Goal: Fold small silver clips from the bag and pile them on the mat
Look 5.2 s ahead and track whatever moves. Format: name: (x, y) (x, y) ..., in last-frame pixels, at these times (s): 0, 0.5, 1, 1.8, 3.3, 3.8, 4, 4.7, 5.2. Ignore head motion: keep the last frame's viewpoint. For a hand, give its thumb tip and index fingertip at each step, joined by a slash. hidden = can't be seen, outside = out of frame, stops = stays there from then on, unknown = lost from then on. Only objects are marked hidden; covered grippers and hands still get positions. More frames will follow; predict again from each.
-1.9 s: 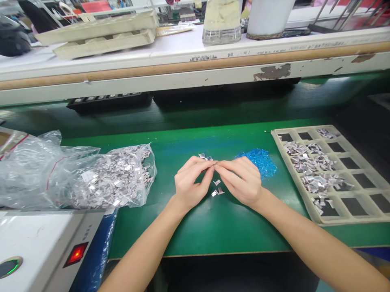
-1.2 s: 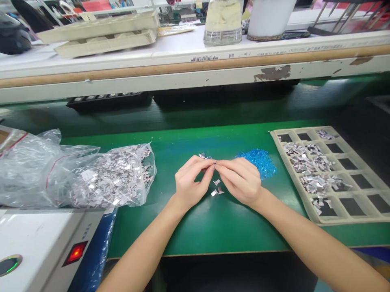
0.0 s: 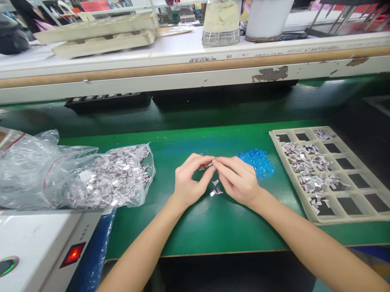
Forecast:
small silver clip: (213, 161) (213, 164) (214, 168) (216, 168) (217, 168) (214, 164) (213, 162) (214, 166) (216, 182)
left hand: (213, 167)/(216, 160) (213, 168)/(210, 159) (212, 171)/(213, 163) (213, 170)/(215, 169) (214, 171)/(216, 175) (213, 169)/(212, 170) (213, 168)/(211, 169) (214, 168)/(214, 168) (203, 164)/(203, 166)
right hand: (222, 172)/(210, 163) (218, 166)/(215, 167) (219, 169)/(217, 173) (220, 171)/(218, 173) (221, 168)/(218, 170) (219, 168)/(212, 164) (219, 164)/(214, 164) (219, 167)/(214, 168) (232, 157)/(225, 156)

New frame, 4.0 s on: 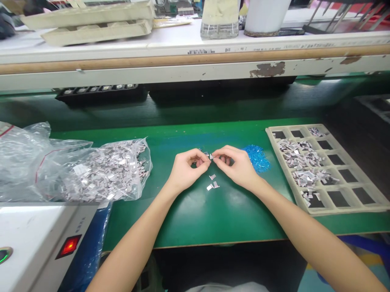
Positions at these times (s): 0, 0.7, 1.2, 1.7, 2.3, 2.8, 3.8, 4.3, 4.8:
small silver clip: (211, 157) (211, 161) (213, 176) (213, 176) (213, 176) hidden hidden hidden hidden
small silver clip: hidden hidden (205, 155) (206, 155) (214, 161) (215, 173) stops
left hand: (210, 162)/(208, 164) (211, 163)/(211, 163) (200, 159)/(201, 161) (204, 157)/(205, 159) (211, 163)/(212, 165) (214, 172)/(215, 175) (211, 163)/(215, 163) (212, 164)/(214, 164) (210, 163)/(211, 158)
right hand: (216, 159)/(212, 159) (216, 161)/(211, 163) (229, 152)/(222, 152) (230, 149)/(224, 146) (219, 158)/(218, 163) (227, 155)/(226, 159) (219, 155)/(214, 156) (220, 156)/(218, 159) (217, 161)/(216, 164)

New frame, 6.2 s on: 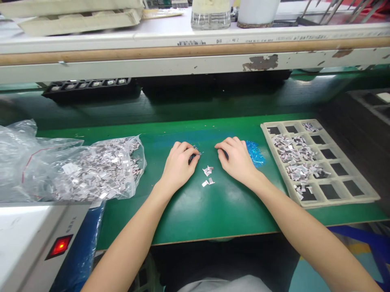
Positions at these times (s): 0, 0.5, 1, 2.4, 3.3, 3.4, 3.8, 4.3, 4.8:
small silver clip: (199, 153) (205, 155) (205, 154) (208, 160) hidden hidden hidden hidden hidden
small silver clip: hidden hidden hidden hidden (189, 159) (188, 159) (193, 155) (208, 160) (206, 160)
left hand: (198, 155)/(200, 155) (202, 156)/(204, 157) (203, 156)/(204, 157) (205, 162)/(207, 164) (191, 162)/(195, 161) (187, 160)/(190, 160) (193, 157)/(195, 159) (205, 164)/(209, 164) (205, 164)/(207, 165)
right hand: (221, 149)/(215, 150) (213, 154)/(210, 155) (215, 155)/(214, 159) (214, 155)/(214, 160) (222, 150)/(220, 154) (222, 150)/(220, 154) (218, 151)/(216, 155) (213, 155)/(214, 160) (216, 157)/(216, 161)

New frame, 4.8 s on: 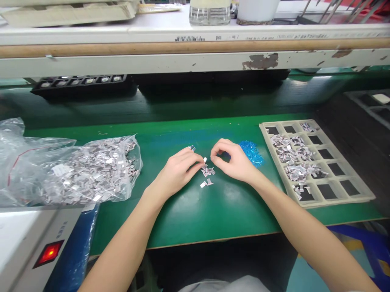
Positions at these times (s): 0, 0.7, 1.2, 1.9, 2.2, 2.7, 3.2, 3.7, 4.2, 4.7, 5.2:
small silver clip: hidden hidden hidden (189, 152) (203, 156) (206, 160) (205, 162) (205, 165) hidden hidden hidden
small silver clip: hidden hidden hidden hidden hidden hidden hidden hidden (196, 149) (196, 155) (206, 158)
left hand: (204, 164)/(206, 166) (208, 170)/(209, 170) (190, 154)/(193, 154) (187, 154)/(189, 156) (200, 161)/(204, 160) (202, 163)/(205, 163) (202, 163)/(203, 161) (202, 165)/(206, 166) (192, 155)/(199, 149) (192, 155)/(194, 156) (201, 159)/(203, 160)
right hand: (215, 158)/(215, 162) (219, 154)/(218, 157) (222, 149)/(217, 152) (219, 151)/(215, 154) (213, 152)/(208, 151) (212, 156)/(209, 159) (212, 159)/(211, 163) (218, 155)/(218, 159) (218, 153)/(217, 157) (217, 153)/(216, 158) (212, 153)/(210, 155)

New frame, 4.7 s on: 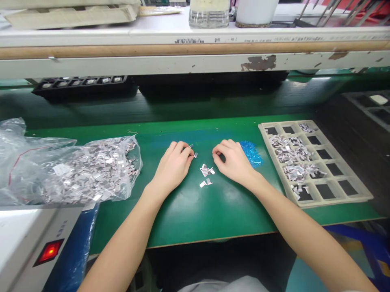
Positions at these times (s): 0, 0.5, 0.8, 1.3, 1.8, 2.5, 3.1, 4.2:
small silver clip: (195, 155) (205, 158) (205, 159) (205, 160) (203, 166) hidden hidden hidden
left hand: (191, 155)/(193, 156) (200, 159)/(202, 160) (202, 161)/(203, 162) (201, 161)/(203, 163) (198, 162)/(203, 163) (187, 153)/(194, 148) (187, 153)/(190, 151) (188, 153)/(190, 153)
right hand: (216, 153)/(215, 158) (212, 152)/(209, 155) (212, 155)/(211, 160) (213, 154)/(212, 159) (218, 154)/(215, 156) (214, 162)/(199, 159) (215, 158)/(203, 155) (211, 165)/(194, 160)

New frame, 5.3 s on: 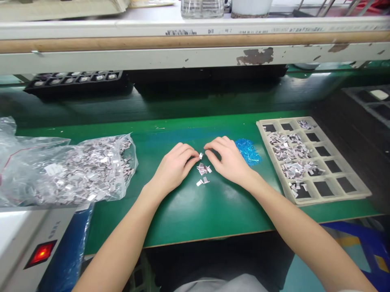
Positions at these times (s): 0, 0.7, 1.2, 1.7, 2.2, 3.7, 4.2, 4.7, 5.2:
small silver clip: (200, 155) (202, 155) (201, 157) (201, 166) hidden hidden hidden hidden hidden
small silver clip: hidden hidden hidden hidden (181, 152) (194, 152) (198, 155) (200, 156) (201, 157)
left hand: (198, 158)/(200, 160) (198, 159)/(200, 161) (198, 159)/(199, 161) (200, 166)/(200, 168) (179, 153)/(182, 153) (191, 153)/(192, 153) (197, 157)/(197, 157) (199, 158)/(198, 158) (200, 158)/(199, 159)
right hand: (208, 150)/(204, 151) (207, 154)/(206, 157) (206, 156)/(204, 160) (216, 151)/(204, 149) (219, 155)/(204, 148) (207, 153)/(204, 154) (206, 154)/(204, 157) (205, 155)/(202, 156) (207, 152)/(206, 157)

